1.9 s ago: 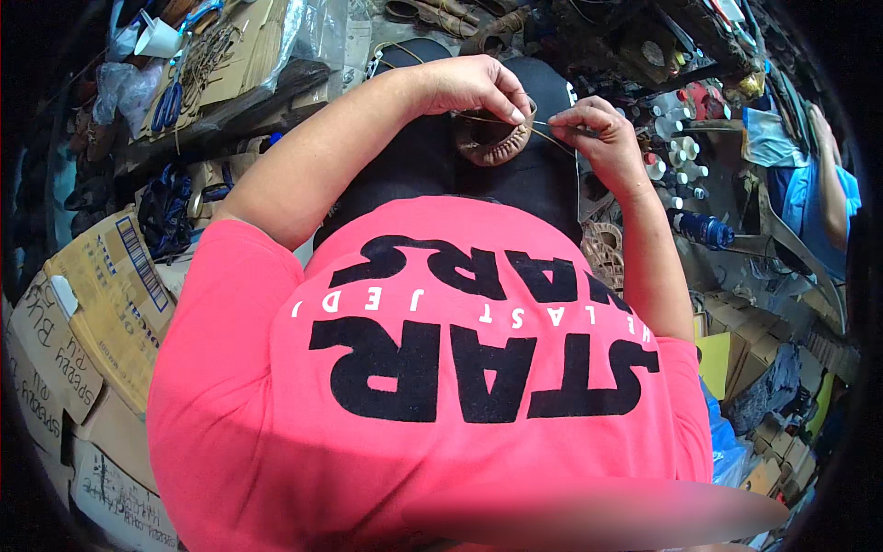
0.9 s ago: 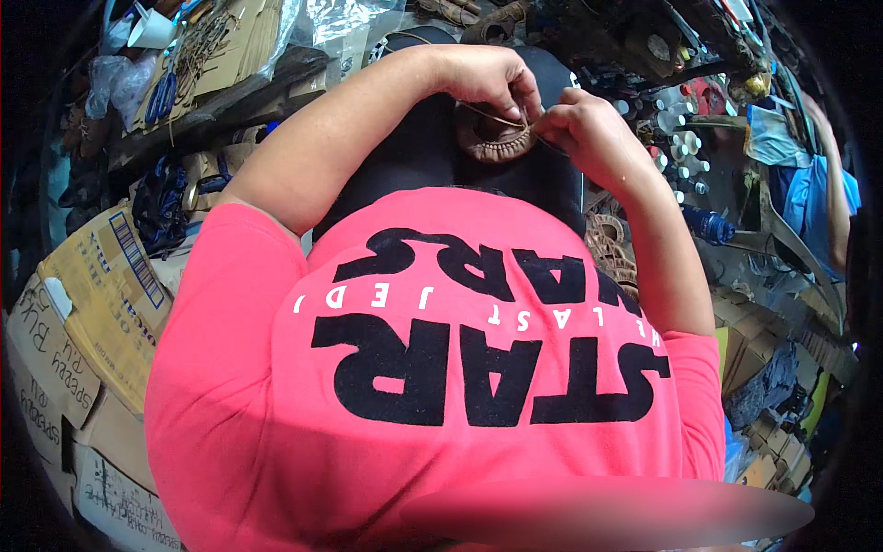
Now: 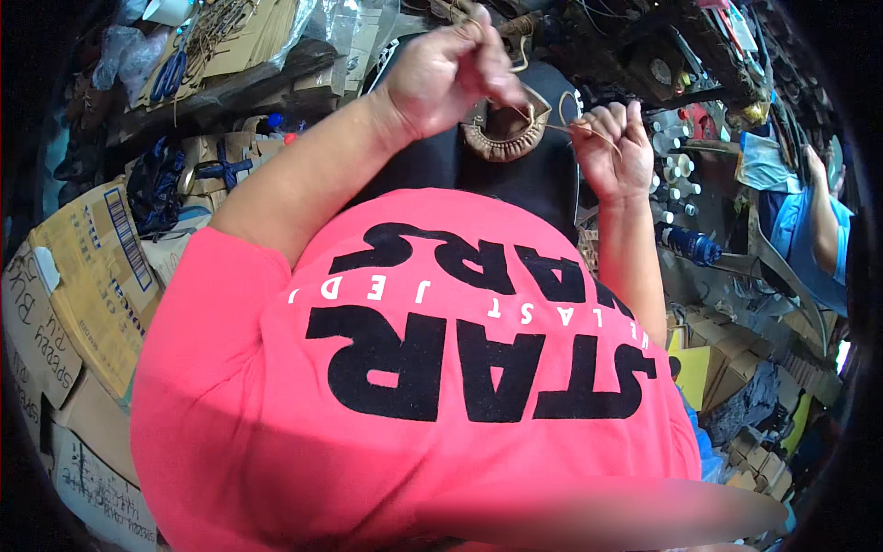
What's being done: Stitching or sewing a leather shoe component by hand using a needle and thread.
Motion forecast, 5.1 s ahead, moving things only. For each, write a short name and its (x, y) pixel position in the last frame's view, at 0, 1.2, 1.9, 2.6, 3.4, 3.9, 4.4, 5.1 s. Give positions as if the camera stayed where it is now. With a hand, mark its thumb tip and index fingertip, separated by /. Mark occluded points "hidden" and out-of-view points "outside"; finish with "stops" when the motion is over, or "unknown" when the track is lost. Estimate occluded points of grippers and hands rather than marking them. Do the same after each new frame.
long tan stitching thread: (544, 124) (490, 153) (395, 88) (475, 163) (473, 160) (474, 160) (506, 147) (528, 136)
left hand: (461, 2)/(511, 39) (463, 142)/(479, 128) (495, 165)/(500, 152) (532, 119)/(540, 111) (531, 123)/(544, 125) (527, 131)/(544, 128) (441, 164)/(447, 150) (495, 120)/(514, 117)
right hand: (640, 103)/(629, 133) (534, 146)/(545, 146) (545, 135)/(543, 136) (548, 151)/(560, 167) (564, 160)/(559, 146) (565, 146)/(554, 137) (555, 159)/(548, 140) (572, 169)/(544, 142)

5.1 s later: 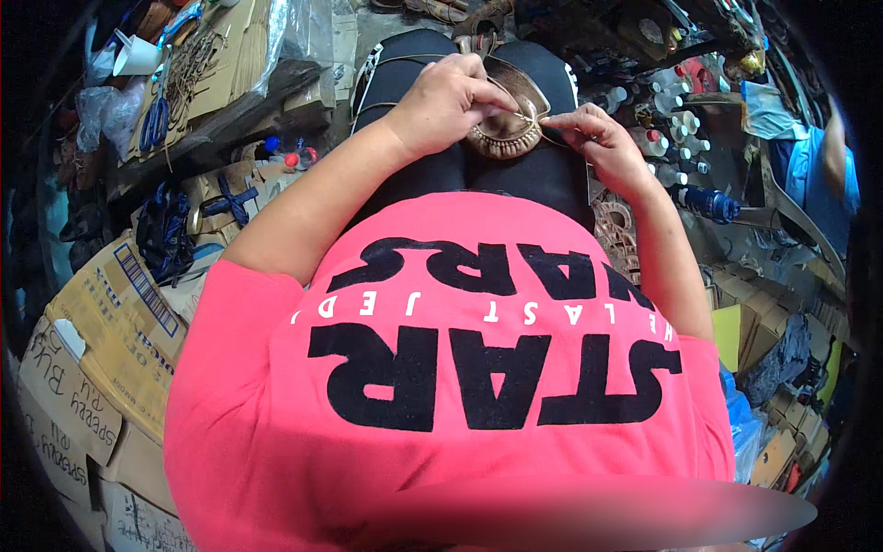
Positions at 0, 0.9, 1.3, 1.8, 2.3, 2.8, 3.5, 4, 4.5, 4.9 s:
brown leather moccasin upper with gathered toe: (508, 110) (506, 123) (508, 120) (502, 118) (495, 114) (470, 92) (483, 93) (495, 119) (497, 96) (497, 116)
long tan stitching thread: (530, 121) (533, 123) (534, 120) (543, 122) (542, 123) (518, 93) (486, 107) (561, 135) (519, 107) (541, 119)
steel sewing needle: (537, 121) (534, 120) (534, 117) hidden hidden hidden hidden hidden hidden (563, 113)
steel sewing needle: (521, 115) hidden hidden (562, 123) hidden hidden hidden hidden hidden hidden
left hand: (494, 110)/(513, 104) (507, 113)/(524, 110) (520, 118)/(521, 116) (513, 113)/(518, 108) (505, 110)/(507, 103) (439, 99)/(440, 94) (441, 109)/(445, 104) (521, 134)/(509, 141) unknown
right hand: (580, 148)/(547, 125) (564, 140)/(540, 123) (540, 125)/(537, 118) (573, 146)/(575, 143) (565, 118)/(570, 112) (642, 137)/(635, 141) (517, 106)/(530, 107) (655, 145)/(623, 127) (694, 260)/(695, 256) (579, 127)/(574, 117)

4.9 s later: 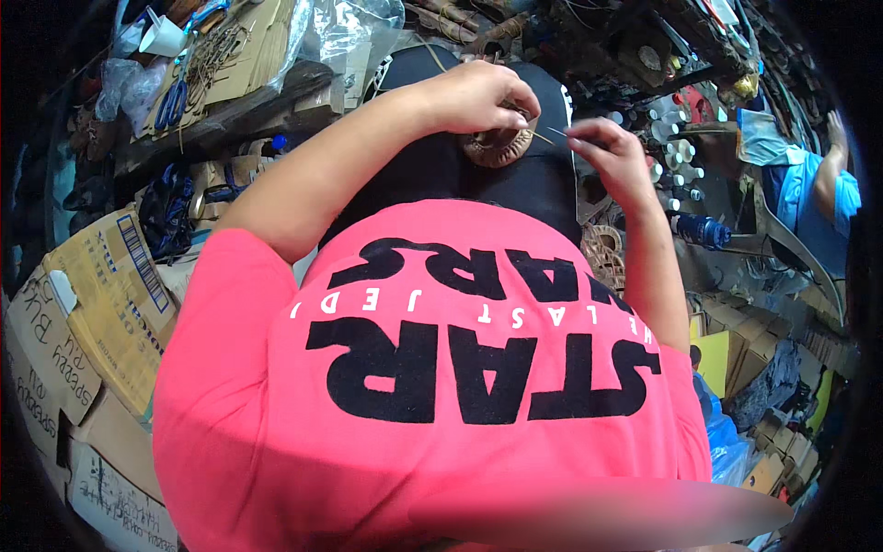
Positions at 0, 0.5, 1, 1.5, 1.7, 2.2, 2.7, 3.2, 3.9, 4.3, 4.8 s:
brown leather moccasin upper with gathered toe: (497, 135) (498, 136) (494, 140) (493, 120) (493, 120) (493, 120) (488, 121) (559, 138) (583, 129) (580, 138) (596, 168)
long tan stitching thread: (535, 135) (525, 130) (514, 137) (531, 132) (540, 138) (538, 138) (475, 96) (493, 118) (478, 133) (471, 159) (483, 173)
steel sewing needle: (557, 131) (535, 132) hidden hidden hidden hidden hidden hidden hidden hidden hidden
tied bundle of brown leather uppers: (499, 32) (499, 32) (499, 32) (499, 32) (499, 32) (499, 32) (499, 32) (499, 32) (499, 32) (499, 32) (480, 33)
left hand: (521, 126)/(532, 111) (524, 126)/(529, 125) (514, 133)/(529, 126) (409, 61)/(402, 74) (441, 3)/(466, 39) (334, 47)/(345, 52) (390, 135)/(401, 97) (361, 108)/(369, 62) (465, 29)/(471, 14) (449, 63)/(479, 53) (462, 69)/(463, 66)
right hand: (572, 145)/(567, 135) (547, 148)/(542, 137) (547, 147)/(533, 140) (728, 205)/(715, 187) (641, 214)/(641, 216) (693, 200)/(689, 190) (518, 123)/(521, 121) (597, 158)/(592, 158) (614, 181)/(616, 193) (625, 203)/(627, 209) (629, 219)/(631, 232)

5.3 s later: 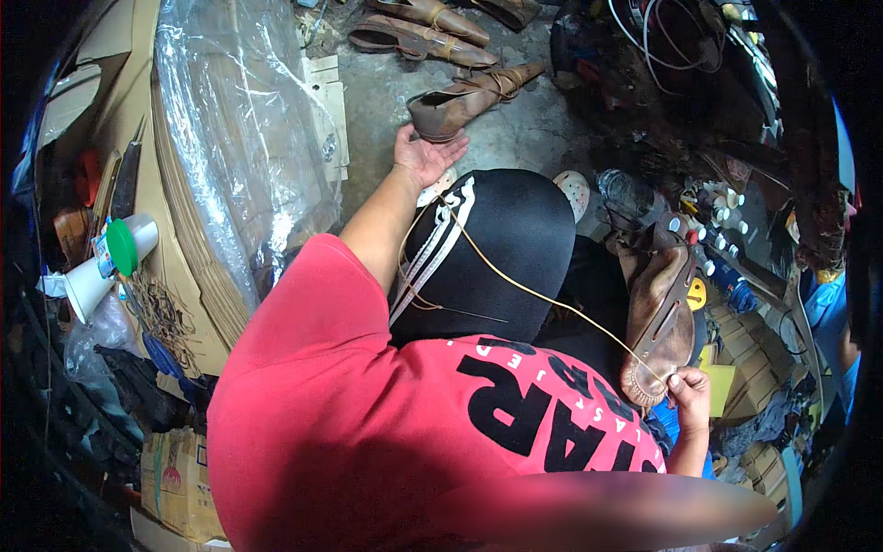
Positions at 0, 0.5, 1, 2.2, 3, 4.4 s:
long tan stitching thread: (531, 293) (536, 288) (542, 287) (558, 297) (549, 270) (539, 279)
tied bundle of brown leather uppers: (472, 99) (549, 109) stops
tied bundle of brown leather uppers: (505, 10) (505, 10) (505, 10) outside (422, 73) (432, 121)
left hand: (412, 121)/(452, 124) (461, 148)/(457, 145) (387, 30)/(403, 3) (532, 9)/(524, 10) (442, 135)/(455, 123) (419, 92)/(431, 78)
right hand: (671, 378)/(670, 386) (671, 380)/(668, 389) (670, 385)/(668, 395) (668, 387)/(661, 397) (664, 379)/(659, 386) (664, 371)/(663, 362)

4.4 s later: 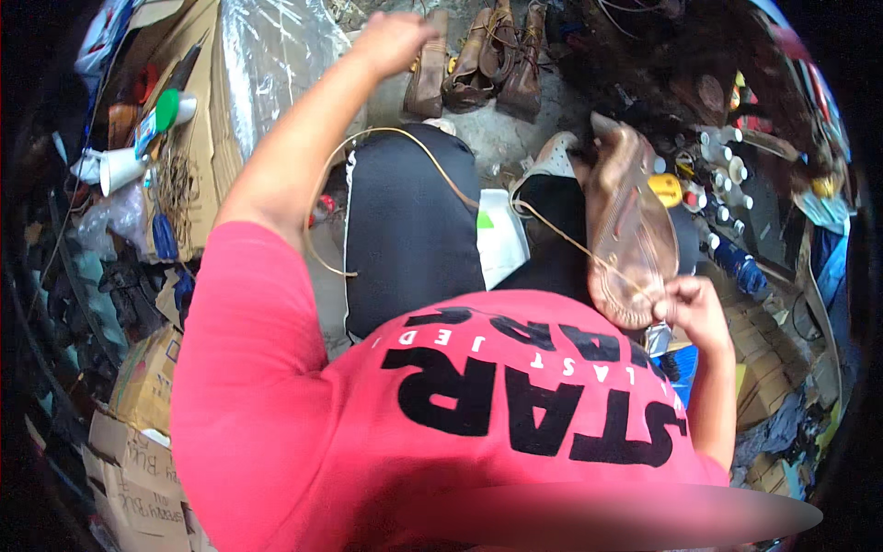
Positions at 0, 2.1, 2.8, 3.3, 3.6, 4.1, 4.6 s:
brown leather moccasin upper with gathered toe: (628, 228) (553, 234) (551, 230) (549, 227) (551, 231) (551, 228) (550, 219)
long tan stitching thread: (517, 204) (487, 257) (526, 246) (524, 245) (529, 236) (534, 232) (559, 256)
steel sewing needle: hidden hidden (600, 253) (594, 246) (592, 234) (591, 233) (583, 245)
left hand: (416, 48)/(427, 39) (253, 326)/(241, 262) (585, 229)/(586, 214) (584, 226)/(590, 216) (571, 240)/(589, 231) (569, 240)/(587, 232) (506, 239)/(534, 237)
right hand: (655, 308)/(655, 304) (603, 275)/(626, 273) (620, 271)/(611, 255) (614, 266)/(603, 250) (616, 247)/(601, 237) (607, 248)/(597, 234) (601, 264)/(592, 253)

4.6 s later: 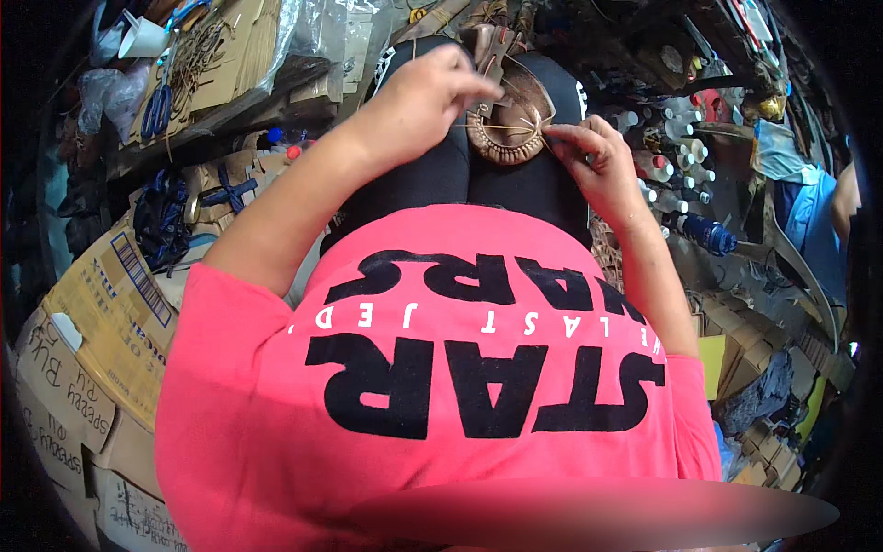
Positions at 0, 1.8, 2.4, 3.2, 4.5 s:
long tan stitching thread: (517, 128) (529, 128) (539, 128) (539, 126) (533, 119)
steel sewing needle: hidden (520, 123) (559, 132) hidden hidden
left hand: (467, 103)/(492, 98) (504, 127)/(515, 118) (502, 117)/(499, 112) (513, 126)/(516, 125) (130, 38)/(130, 21)
right hand: (561, 151)/(550, 134) (558, 144)/(544, 126) (568, 143)/(567, 135) (561, 139)/(558, 133) (682, 270)/(683, 262)

